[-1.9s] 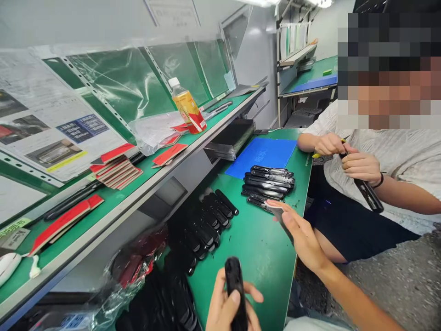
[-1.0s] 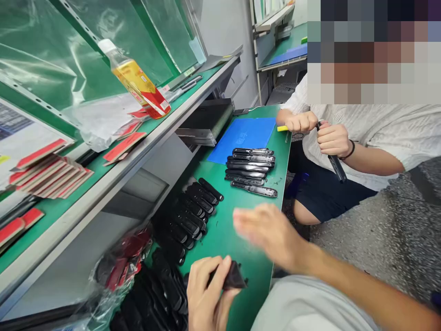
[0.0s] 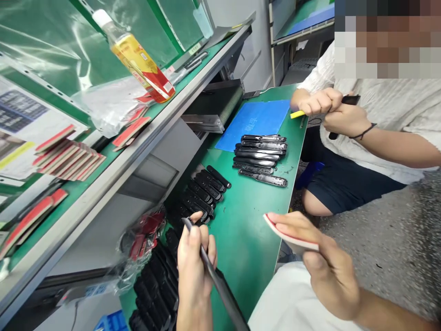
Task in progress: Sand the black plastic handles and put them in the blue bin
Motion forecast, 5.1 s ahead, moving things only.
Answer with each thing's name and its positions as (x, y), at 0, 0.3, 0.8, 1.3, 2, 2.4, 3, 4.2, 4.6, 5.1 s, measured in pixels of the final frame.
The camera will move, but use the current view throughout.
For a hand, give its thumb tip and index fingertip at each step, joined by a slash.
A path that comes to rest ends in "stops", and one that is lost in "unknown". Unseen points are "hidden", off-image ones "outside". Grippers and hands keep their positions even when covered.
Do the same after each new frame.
red-backed sanding pad: (291, 235) (275, 271) (284, 271) (284, 270) (282, 264) (275, 272) (262, 263) (262, 233) (272, 226) (296, 219)
black plastic handle: (215, 278) (219, 241) (225, 241) (227, 241) (220, 241) (225, 235) (221, 243) (185, 202) hidden hidden
black plastic handle: (263, 177) (263, 177) (263, 177) (263, 177) (263, 177) (263, 177) (263, 177) (263, 177) (256, 177) (260, 196)
left hand: (198, 225)/(202, 213) (189, 212)/(192, 216) (201, 221)/(185, 223) (201, 228)/(180, 227) (196, 231)/(169, 236) (197, 220)/(199, 213) (207, 217)/(215, 205) (182, 186)/(177, 187) (247, 184)/(245, 179) (254, 203)/(254, 202)
right hand: (295, 257)/(272, 232) (269, 273)/(250, 231) (280, 271)/(254, 229) (281, 273)/(256, 227) (277, 260)/(257, 229) (263, 267)/(251, 234) (269, 307)/(245, 261) (255, 237)/(247, 225) (266, 230)/(259, 216) (298, 223)/(288, 209)

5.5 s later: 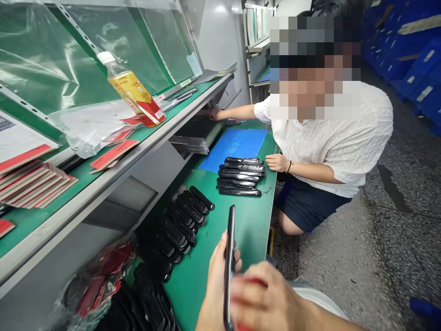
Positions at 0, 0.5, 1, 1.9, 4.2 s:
red-backed sanding pad: (249, 299) (268, 226) (240, 315) (263, 219) (290, 239)
black plastic handle: (237, 234) (221, 279) (234, 258) (236, 280) (240, 320)
right hand: (258, 270)/(248, 244) (274, 208)/(253, 209) (247, 322)/(228, 297) (267, 229)/(257, 209) (281, 233)/(279, 226)

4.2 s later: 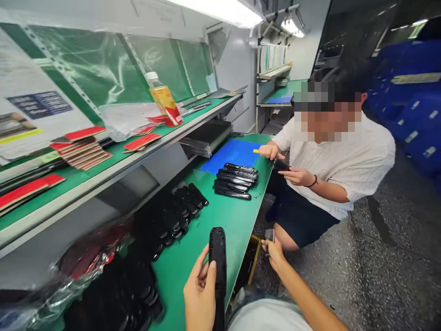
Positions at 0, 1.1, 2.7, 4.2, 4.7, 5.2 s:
red-backed sanding pad: (269, 236) (278, 262) (202, 326) (208, 270) (211, 291) (207, 320)
black plastic handle: (218, 278) outside (182, 295) (133, 325) (136, 317) (141, 321)
left hand: (216, 259)/(209, 246) outside/(200, 327) (177, 279)/(186, 264) (112, 306)/(119, 295) (110, 305)/(121, 289) (121, 308)/(125, 306)
right hand: (263, 230)/(262, 225) (264, 250)/(265, 248) (202, 316)/(198, 300) (197, 252)/(185, 260) (194, 280)/(189, 279) (187, 308)/(195, 275)

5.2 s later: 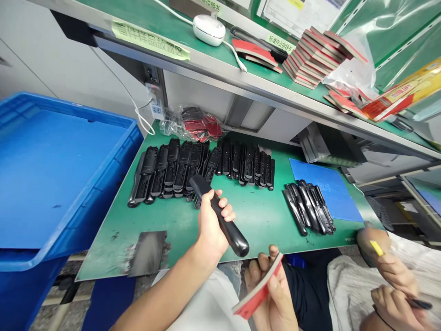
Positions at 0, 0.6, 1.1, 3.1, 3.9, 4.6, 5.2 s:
red-backed sanding pad: (258, 288) (277, 273) (284, 288) (241, 273) (267, 217) stops
black plastic handle: (220, 215) (233, 211) (255, 222) (224, 201) (258, 220) (256, 224) (272, 229)
left hand: (216, 190)/(219, 193) (219, 192)/(221, 194) (228, 197)/(231, 200) (197, 185)/(199, 196) (218, 184)/(217, 169) (213, 185)/(218, 172) (207, 203)/(212, 189)
right hand: (274, 278)/(274, 250) (275, 270)/(274, 260) (276, 245)/(283, 256) (246, 265)/(235, 249) (234, 238)/(238, 227) (238, 235)/(241, 223) (238, 234)/(242, 222)

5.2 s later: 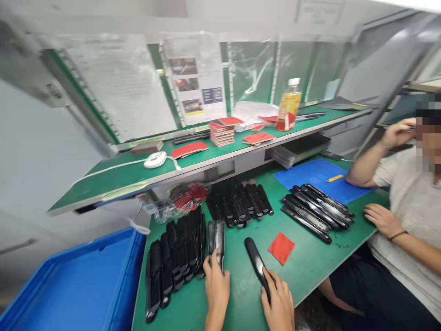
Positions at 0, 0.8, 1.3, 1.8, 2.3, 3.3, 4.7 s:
black plastic handle: (258, 267) (257, 257) (247, 260) (247, 260) (247, 260) (247, 260) (260, 290)
black plastic handle: (212, 244) (236, 268) (227, 276) (227, 278) (228, 270) (219, 269) (219, 280)
black plastic handle: (220, 245) (240, 269) (234, 278) (236, 280) (236, 277) (232, 281) (230, 290)
black plastic handle: hidden (246, 275) (243, 285) (262, 279) (273, 284) (256, 264) (275, 299)
black plastic handle: hidden hidden (250, 272) (270, 272) (280, 278) (262, 263) (284, 287)
left hand: (217, 272)/(216, 253) (241, 281)/(237, 275) (240, 288)/(230, 281) (238, 284)/(235, 285) (229, 280)/(221, 270) (219, 281)/(214, 279) (280, 292)/(274, 268)
right hand: (264, 289)/(262, 271) (245, 289)/(251, 276) (249, 286)/(252, 275) (268, 285)/(273, 275) (275, 288)/(285, 279) (263, 276)/(266, 260) (291, 313)/(286, 323)

